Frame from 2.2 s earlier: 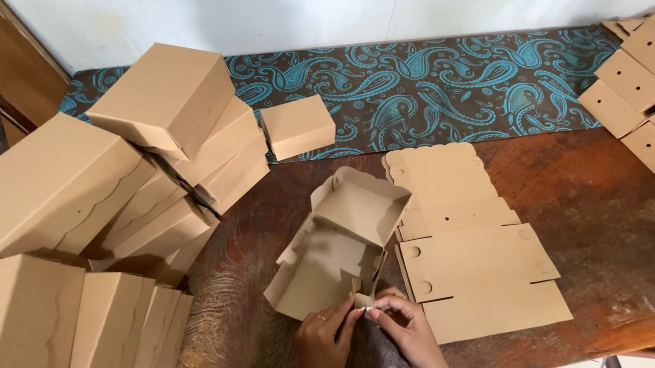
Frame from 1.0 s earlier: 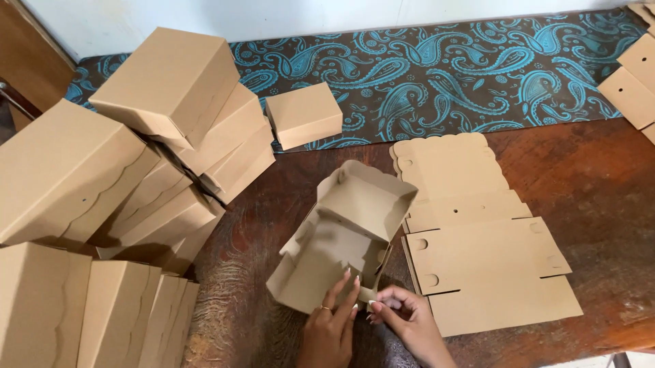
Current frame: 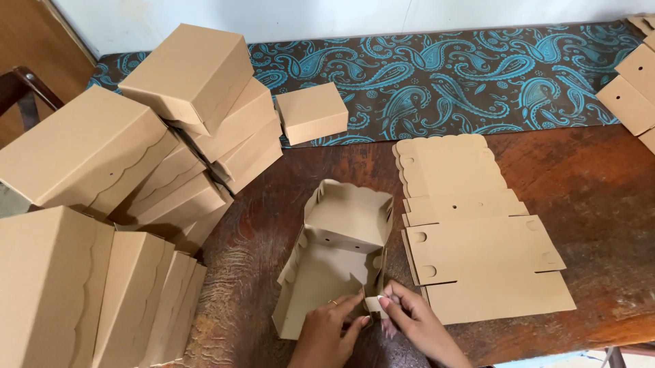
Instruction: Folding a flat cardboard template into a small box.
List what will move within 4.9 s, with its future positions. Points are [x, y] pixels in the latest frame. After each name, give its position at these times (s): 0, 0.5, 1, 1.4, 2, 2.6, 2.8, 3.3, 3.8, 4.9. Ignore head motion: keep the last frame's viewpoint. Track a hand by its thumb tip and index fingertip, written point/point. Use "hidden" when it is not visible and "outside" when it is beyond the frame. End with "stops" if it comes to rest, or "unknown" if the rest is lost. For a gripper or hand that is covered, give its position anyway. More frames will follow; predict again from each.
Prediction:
small brown cardboard box with scalloped lid: [338, 258] [338, 259] [338, 256] [335, 256] [324, 260] [331, 261] [336, 260] [336, 251] [341, 251] [345, 254]
left hand: [368, 319]/[366, 291] [373, 328]/[360, 288] [370, 328]/[366, 296] [367, 325]/[363, 294] [372, 320]/[363, 292] [342, 340]/[347, 322] [277, 307]/[274, 291] [332, 309]/[310, 298] [324, 308]/[320, 325] [334, 315]/[332, 335]
right hand: [379, 299]/[381, 312] [372, 305]/[379, 316] [377, 304]/[385, 314] [374, 304]/[380, 313] [375, 296]/[378, 302] [385, 296]/[388, 305] [395, 274]/[407, 276] [346, 336]/[350, 332] [355, 335]/[351, 323] [358, 324]/[342, 300]

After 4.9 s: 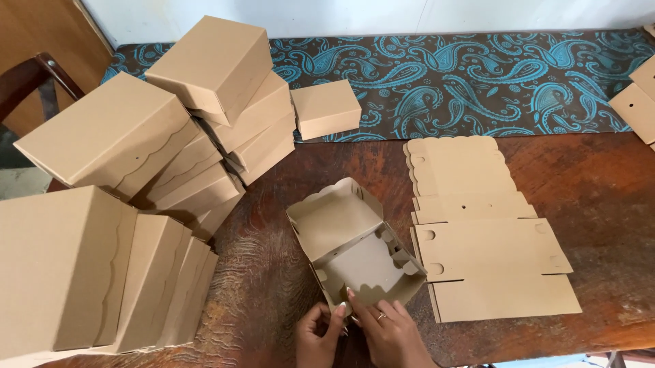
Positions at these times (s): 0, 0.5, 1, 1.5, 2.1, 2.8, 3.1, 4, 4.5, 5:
small brown cardboard box with scalloped lid: [354, 248] [358, 250] [361, 247] [362, 246] [369, 251] [373, 260] [366, 271] [375, 277] [369, 283] [367, 275]
left hand: [342, 308]/[339, 327] [329, 303]/[338, 318] [337, 309]/[341, 310] [339, 308]/[342, 310] [340, 308]/[332, 310] [349, 312]/[327, 320] [339, 326]/[321, 334] [334, 327]/[322, 340] [306, 286]/[303, 271] [322, 267]/[315, 245]
right hand: [365, 317]/[351, 293] [361, 318]/[351, 291] [362, 316]/[354, 291] [363, 314]/[352, 288] [352, 320]/[340, 291] [368, 333]/[340, 302] [358, 333]/[347, 315] [360, 346]/[344, 308] [441, 269]/[427, 271] [404, 258]/[414, 274]

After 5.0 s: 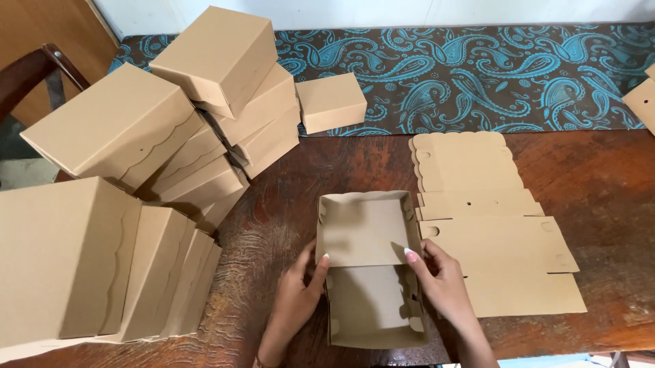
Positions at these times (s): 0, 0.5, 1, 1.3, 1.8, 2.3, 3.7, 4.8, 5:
small brown cardboard box with scalloped lid: [370, 269] [373, 286] [372, 286] [371, 288] [369, 281] [388, 273] [385, 281] [377, 267] [374, 266]
left hand: [326, 260]/[319, 238] [311, 287]/[329, 253] [316, 288]/[328, 258] [320, 320]/[319, 256] [324, 318]/[323, 255] [337, 306]/[329, 262] [346, 309]/[331, 270] [326, 295]/[325, 267] [323, 295]/[322, 267]
right hand: [409, 253]/[418, 268] [420, 278]/[404, 244] [405, 282]/[399, 252] [419, 290]/[402, 253] [417, 308]/[403, 259] [425, 285]/[420, 245] [361, 317]/[369, 319] [346, 323]/[350, 299] [340, 324]/[347, 298]

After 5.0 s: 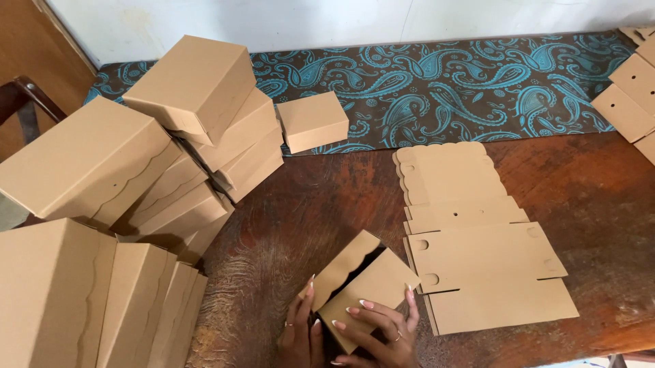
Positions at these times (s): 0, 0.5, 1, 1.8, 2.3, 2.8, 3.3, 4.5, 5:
small brown cardboard box with scalloped lid: [364, 289] [362, 284] [359, 278] [360, 294] [359, 294] [356, 283] [347, 270] [352, 264] [352, 257]
left hand: [314, 323]/[311, 293] [313, 319]/[306, 289] [357, 326]/[313, 284] [368, 340]/[300, 289] [362, 343]/[304, 286] [348, 331]/[300, 269] [338, 314]/[292, 259] [318, 295]/[295, 230] [324, 275]/[307, 233]
right hand: [333, 354]/[339, 325] [329, 345]/[336, 313] [393, 326]/[374, 303] [397, 295]/[389, 284] [396, 303]/[392, 256] [408, 297]/[400, 249] [401, 270]/[396, 249] [401, 258]/[392, 225] [389, 274]/[387, 227]

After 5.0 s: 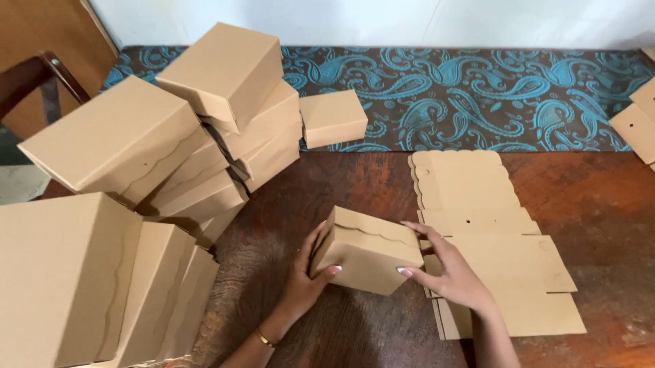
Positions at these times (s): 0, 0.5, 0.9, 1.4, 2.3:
small brown cardboard box with scalloped lid: [366, 250] [413, 114] [344, 101] [334, 99] [334, 99]
left hand: [338, 266]/[323, 224] [357, 280]/[354, 247] stops
right hand: [403, 270]/[403, 224] [440, 150]/[455, 112] [375, 126]/[377, 103] [390, 133]/[398, 97] [446, 154]/[446, 145]

